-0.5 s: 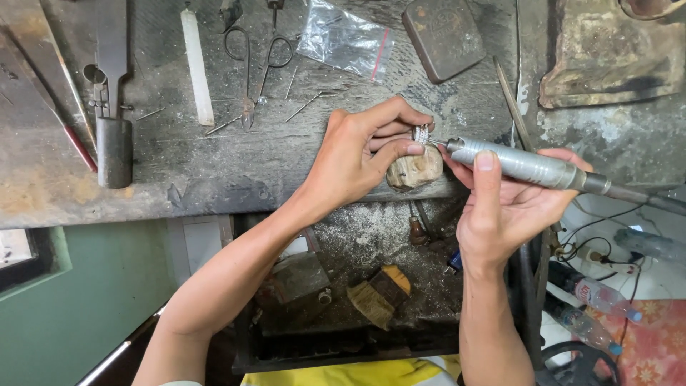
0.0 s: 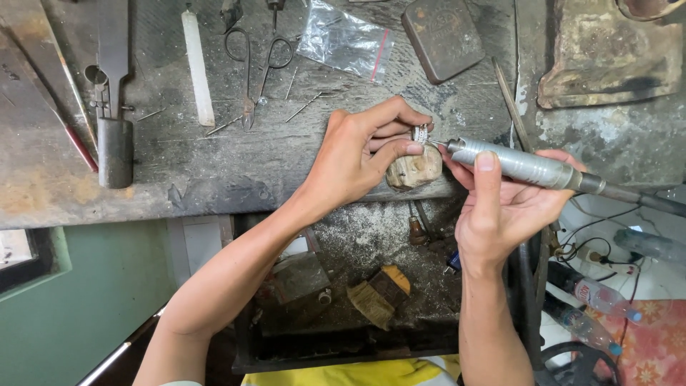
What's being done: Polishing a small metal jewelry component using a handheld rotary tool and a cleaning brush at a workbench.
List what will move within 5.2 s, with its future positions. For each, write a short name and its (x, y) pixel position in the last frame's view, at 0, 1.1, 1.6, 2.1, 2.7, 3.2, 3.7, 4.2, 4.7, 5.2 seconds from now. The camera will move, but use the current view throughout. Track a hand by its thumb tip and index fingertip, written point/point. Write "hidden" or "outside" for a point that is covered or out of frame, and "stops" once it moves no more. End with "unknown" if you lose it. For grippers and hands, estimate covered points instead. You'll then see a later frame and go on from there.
right hand: (488, 156)/(538, 155) (486, 157)/(535, 158) (495, 158)/(547, 159) (492, 159)/(545, 159) (490, 158)/(544, 158) (486, 161)/(543, 159) (487, 156)/(542, 154) (489, 154)/(547, 145) (488, 153)/(535, 147) (487, 154)/(533, 148)

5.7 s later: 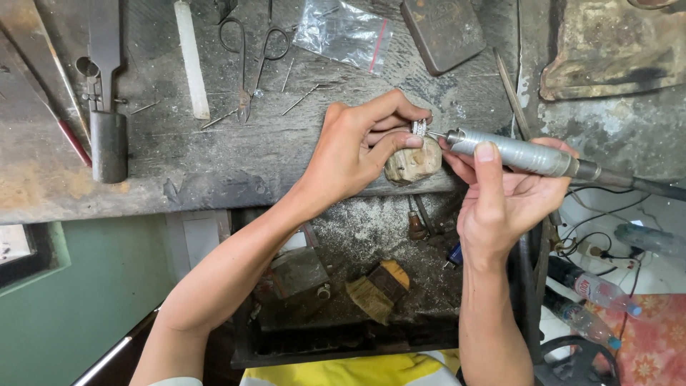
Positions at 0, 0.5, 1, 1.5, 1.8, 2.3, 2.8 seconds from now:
left hand: (414, 135)/(417, 130) (420, 139)/(430, 118) (415, 135)/(422, 124) (415, 132)/(427, 121) (415, 133)/(425, 124) stops
right hand: (487, 148)/(538, 140) (495, 153)/(548, 149) (497, 153)/(553, 149) (493, 150)/(552, 148) (491, 147)/(549, 147) (489, 147)/(548, 144) (491, 143)/(551, 140)

